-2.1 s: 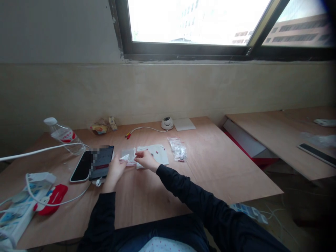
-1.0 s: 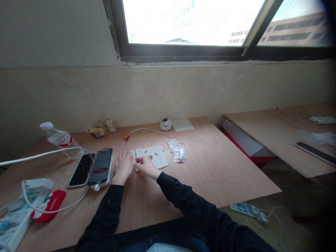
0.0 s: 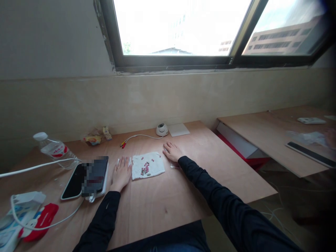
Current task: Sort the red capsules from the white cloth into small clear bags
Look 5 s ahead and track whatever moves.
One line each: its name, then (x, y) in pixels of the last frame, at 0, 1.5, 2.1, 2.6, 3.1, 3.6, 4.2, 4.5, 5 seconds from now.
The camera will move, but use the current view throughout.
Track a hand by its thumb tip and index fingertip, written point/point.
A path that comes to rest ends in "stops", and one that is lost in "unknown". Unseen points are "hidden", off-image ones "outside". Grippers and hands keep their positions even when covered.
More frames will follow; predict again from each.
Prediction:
small clear zip bag: hidden (174, 189) (166, 198) (162, 196) (161, 195) (159, 200) (159, 208) (156, 200) (150, 197)
left hand: (130, 165)/(128, 158) (169, 190)/(170, 184) (168, 204)/(171, 190) (160, 201)/(168, 191) (159, 200)/(166, 189) (158, 199)/(158, 205) (158, 200)/(158, 214) (153, 197)/(152, 208) (146, 196)/(152, 193)
right hand: (164, 150)/(163, 144) (170, 179)/(170, 184) (170, 192)/(165, 196) (167, 194)/(163, 202) (162, 193)/(161, 201) (159, 196)/(162, 205) (156, 193)/(158, 204) (156, 194)/(160, 205) (154, 195)/(155, 204)

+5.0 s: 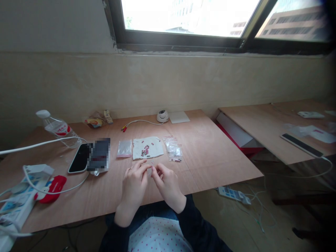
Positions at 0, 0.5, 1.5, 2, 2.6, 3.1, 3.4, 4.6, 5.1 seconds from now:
small clear zip bag: (150, 172) (147, 165) (157, 165) (158, 165) (170, 161) (170, 161) (166, 164) (160, 177) (150, 169)
handful of red capsules: hidden hidden (156, 172) (150, 173) (137, 142) (139, 141) (140, 145) hidden hidden
left hand: (146, 170)/(152, 168) (147, 169)/(149, 160) (154, 163)/(159, 156) (155, 163)/(159, 156) (140, 133)/(141, 132) (136, 137)/(141, 138) (137, 136)/(141, 137) (158, 156)/(166, 158) (145, 145)/(154, 144)
right hand: (153, 170)/(153, 177) (152, 168)/(155, 162) (147, 169)/(159, 156) (150, 167)/(164, 153) (160, 161)/(172, 151) (162, 161)/(173, 152) (165, 163)/(165, 152) (158, 162)/(147, 166) (155, 169)/(146, 180)

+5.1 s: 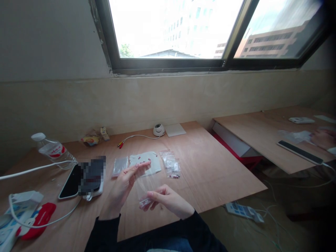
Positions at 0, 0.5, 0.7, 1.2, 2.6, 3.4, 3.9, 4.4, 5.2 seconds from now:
small clear zip bag: (145, 192) (156, 170) (154, 171) (150, 169) (141, 175) (143, 178) (148, 178) (148, 179) (126, 165)
left hand: (139, 165)/(149, 163) (152, 181)/(152, 191) (150, 179)/(149, 189) (148, 181)/(149, 187) (144, 185)/(146, 186) (149, 187)/(151, 187) (145, 186)/(145, 189) (145, 187)/(145, 191) (123, 170)/(119, 160)
right hand: (150, 192)/(141, 204) (156, 178)/(158, 186) (160, 176)/(165, 189) (159, 178)/(162, 189) (154, 185)/(153, 185) (154, 186)/(154, 189) (154, 187)/(155, 191) (152, 188)/(153, 191) (133, 171)/(132, 163)

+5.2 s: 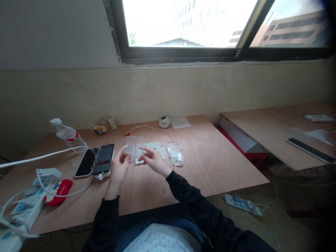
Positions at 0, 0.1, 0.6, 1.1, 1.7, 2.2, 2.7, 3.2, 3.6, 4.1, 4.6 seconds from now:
small clear zip bag: (135, 148) (131, 147) (128, 153) stops
small clear zip bag: (177, 156) (177, 156) (177, 156) (177, 156) (175, 156) (174, 170) (164, 167) (161, 163) (162, 163) (163, 165) (163, 167)
handful of red capsules: (179, 165) (179, 165) (179, 165) (179, 165) (175, 165) (173, 177) hidden hidden hidden hidden hidden
left hand: (130, 155)/(127, 146) (126, 152)/(121, 144) (130, 160)/(126, 156) (128, 161)/(124, 155) (168, 169)/(171, 166) (169, 168)/(172, 164) (164, 164)/(165, 161) (162, 164)/(160, 161) (163, 165)/(162, 162) (163, 167)/(164, 161) (161, 167)/(165, 166)
right hand: (139, 156)/(139, 149) (135, 154)/(135, 146) (132, 158)/(133, 156) (133, 156)/(132, 154) (183, 154)/(186, 146) (175, 158)/(174, 159) (163, 161)/(161, 162) (162, 163)/(160, 164) (161, 164)/(161, 166) (162, 165)/(161, 167) (164, 167)/(163, 170)

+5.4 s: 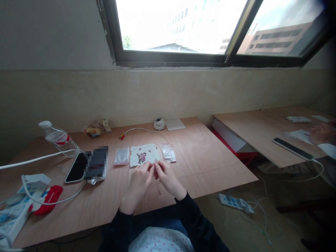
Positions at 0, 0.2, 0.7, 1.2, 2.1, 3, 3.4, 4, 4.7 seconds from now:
small clear zip bag: (155, 172) (153, 169) (151, 168) (148, 168) (147, 164) (150, 168) (154, 168) (164, 166) (165, 166)
handful of red capsules: hidden hidden hidden hidden hidden (148, 176) (142, 175) (135, 174) (138, 169)
left hand: (153, 169)/(155, 173) (153, 168)/(155, 171) (151, 166)/(153, 169) (146, 165)/(146, 167) (148, 167)/(150, 156) (146, 168)/(155, 163) (148, 170)/(152, 163) (135, 170)/(137, 163) (135, 167)/(139, 163)
right hand: (155, 164)/(155, 172) (155, 165)/(155, 173) (153, 166)/(154, 173) (149, 170)/(151, 177) (152, 165)/(150, 166) (140, 175)/(151, 158) (143, 172)/(156, 156) (156, 163)/(167, 154) (157, 163)/(167, 154)

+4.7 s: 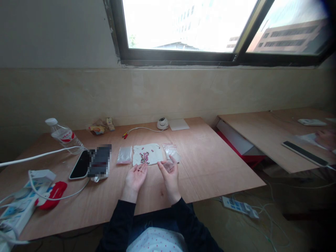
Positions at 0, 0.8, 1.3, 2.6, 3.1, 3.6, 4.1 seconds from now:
small clear zip bag: (169, 167) (168, 167) (167, 167) (148, 175) (154, 158) (153, 153) (151, 154)
left hand: (138, 166)/(142, 162) (138, 164)/(141, 162) (136, 165)/(139, 162) (145, 163)/(148, 157) (150, 167)/(148, 162) (149, 166)/(148, 168) (149, 166)/(149, 168)
right hand: (160, 163)/(171, 155) (163, 163)/(169, 155) (163, 162)/(168, 156) (149, 178)/(144, 183) (156, 166)/(156, 169) (160, 164)/(159, 165) (158, 164)/(158, 167)

